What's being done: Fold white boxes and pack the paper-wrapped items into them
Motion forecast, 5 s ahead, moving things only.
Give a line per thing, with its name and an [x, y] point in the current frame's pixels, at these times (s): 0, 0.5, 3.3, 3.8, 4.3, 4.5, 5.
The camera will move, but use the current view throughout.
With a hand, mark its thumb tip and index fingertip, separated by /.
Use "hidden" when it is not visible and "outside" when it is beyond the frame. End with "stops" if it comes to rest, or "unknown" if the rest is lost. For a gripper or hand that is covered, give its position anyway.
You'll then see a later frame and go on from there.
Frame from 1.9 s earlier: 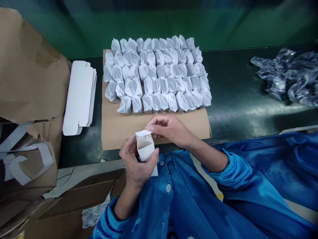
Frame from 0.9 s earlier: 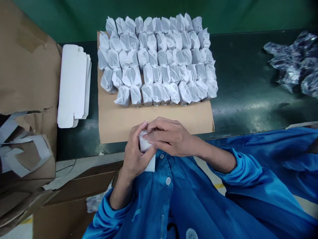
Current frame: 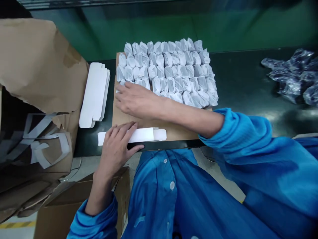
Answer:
white cardboard box: [93, 94] [93, 94] [176, 227] [162, 193] [161, 139] [157, 139] [162, 156]
paper-wrapped item: [165, 115] [186, 125] hidden hidden hidden hidden hidden
left hand: [142, 144]/[138, 124] [145, 140]/[156, 143] unknown
right hand: [121, 99]/[123, 105] [187, 133]/[185, 120] [166, 219]/[152, 202] [163, 167]/[157, 168] [163, 155]/[160, 129] [170, 155]/[157, 141] [182, 164]/[163, 150]

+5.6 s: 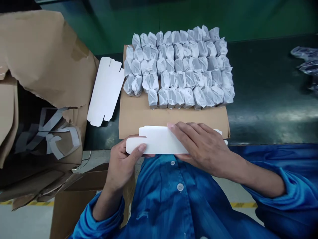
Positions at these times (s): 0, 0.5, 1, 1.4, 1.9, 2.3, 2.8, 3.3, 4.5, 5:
white cardboard box: [174, 141] [180, 143] [179, 135] [146, 136] [161, 138] [167, 139] [172, 146] [170, 142] [169, 148] [146, 140]
left hand: [144, 144]/[146, 140] [151, 147]/[155, 135] [134, 144]/[134, 130] [165, 134]/[147, 122] [168, 139]/[130, 113] [171, 139]/[145, 116] [172, 143]/[163, 129] [170, 139]/[154, 124] [169, 145]/[160, 121] [142, 127]/[126, 118]
right hand: [174, 152]/[168, 127] [180, 151]/[170, 132] [188, 136]/[184, 123] [160, 160]/[159, 135] [159, 136]/[159, 116] [165, 137]/[161, 124] [167, 111]/[167, 118] [161, 122]/[160, 119] [164, 138]/[161, 135] [159, 121]/[147, 104]

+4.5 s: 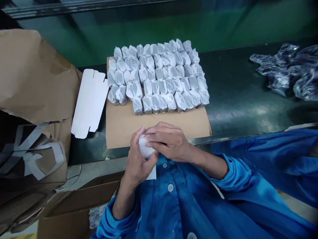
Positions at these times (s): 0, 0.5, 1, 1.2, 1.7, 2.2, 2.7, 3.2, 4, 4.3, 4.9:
white cardboard box: [148, 151] [126, 147] [120, 148] [126, 141] [130, 138] [123, 141] [136, 135] [210, 111] [210, 111] [210, 111] hidden
white cardboard box: [89, 103] [89, 103] [89, 103] [89, 103] [89, 103] [89, 103] [89, 103] [67, 80] [160, 144] [163, 141] [164, 145]
paper-wrapped item: [138, 106] [138, 106] [149, 103] [173, 126] [179, 124] [153, 141] hidden hidden hidden hidden hidden
left hand: [155, 148]/[142, 127] [126, 135]/[110, 127] [123, 139]/[112, 124] [141, 151]/[145, 137] [144, 144]/[158, 141] [145, 149]/[151, 150] [145, 141]/[142, 131] [90, 122]/[80, 110] [135, 147]/[138, 139] [138, 143]/[139, 139] [135, 142]/[136, 141]
right hand: [147, 143]/[144, 140] [140, 127]/[127, 112] [148, 109]/[144, 104] [179, 134]/[178, 122] [180, 130]/[177, 120] [157, 142]/[148, 137] [167, 125]/[164, 111] [184, 111]/[179, 89] [161, 155]/[154, 131] [164, 149]/[156, 131] [169, 146]/[161, 136]

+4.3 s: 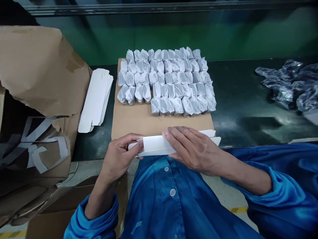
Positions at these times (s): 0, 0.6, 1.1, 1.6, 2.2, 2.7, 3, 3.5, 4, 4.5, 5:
white cardboard box: [171, 144] [172, 148] [142, 137] [154, 153] [157, 158] [157, 159] [150, 153] [136, 139] [133, 141] [131, 140] [135, 140]
paper-wrapped item: [155, 106] [155, 106] [155, 106] [155, 106] [155, 106] [155, 106] [155, 106] [155, 106] [157, 104] [174, 131] [180, 135]
left hand: [147, 143]/[147, 140] [143, 143]/[144, 142] [161, 140]/[136, 122] [162, 150]/[154, 136] [159, 146]/[137, 130] [156, 152]/[150, 141] [139, 139]/[129, 138] [116, 125]/[109, 121] [139, 147]/[138, 128] [145, 148]/[145, 131] [146, 146]/[157, 149]
right hand: [171, 152]/[165, 133] [177, 149]/[170, 139] [156, 159]/[156, 130] [168, 112]/[162, 120] [154, 137]/[154, 135] [160, 152]/[153, 146] [153, 157]/[146, 138] [145, 144]/[134, 133] [152, 113]/[151, 116] [175, 138]/[173, 127] [181, 140]/[178, 129]

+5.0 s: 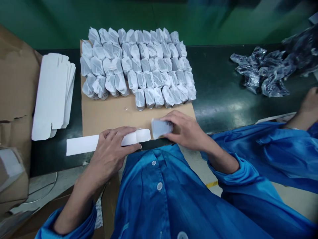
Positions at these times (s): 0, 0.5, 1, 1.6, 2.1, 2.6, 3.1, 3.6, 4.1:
white cardboard box: [106, 141] [100, 142] [118, 136] [227, 105] [227, 105] hidden hidden hidden hidden
white cardboard box: [51, 96] [51, 96] [51, 96] [47, 94] [138, 148] [151, 146] [148, 131] [127, 149] [134, 156]
paper-wrapped item: [161, 128] [137, 133] hidden hidden hidden hidden hidden hidden hidden
left hand: [124, 145]/[138, 146] [124, 143]/[136, 142] [130, 140]/[132, 129] [62, 122]/[56, 112] [109, 151]/[109, 142] [124, 155]/[127, 145] [99, 149]/[97, 135] [139, 143]/[114, 121] [144, 152]/[134, 139]
right hand: [163, 133]/[158, 121] [143, 139]/[134, 120] [151, 124]/[150, 104] [160, 119]/[155, 97] [153, 150]/[144, 138] [157, 156]/[144, 133] [162, 135]/[157, 120] [136, 159]/[127, 129] [137, 109]/[137, 123]

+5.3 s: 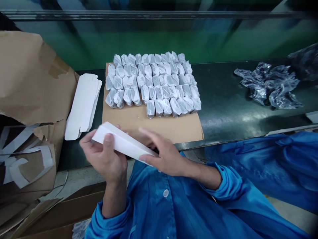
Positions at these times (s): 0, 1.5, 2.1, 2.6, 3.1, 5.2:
white cardboard box: [127, 144] [119, 143] [119, 144] [130, 143] [221, 115] hidden
paper-wrapped item: [151, 109] [155, 141] [150, 138] hidden hidden hidden
left hand: [116, 133]/[103, 128] [142, 148]/[150, 150] [139, 146]/[144, 145] [146, 148]/[149, 143] [139, 117]/[138, 117] unknown
right hand: [140, 155]/[136, 129] [162, 142]/[153, 135] [152, 142]/[153, 124] [159, 137]/[156, 120] [223, 101]/[233, 85] [164, 143]/[158, 135]

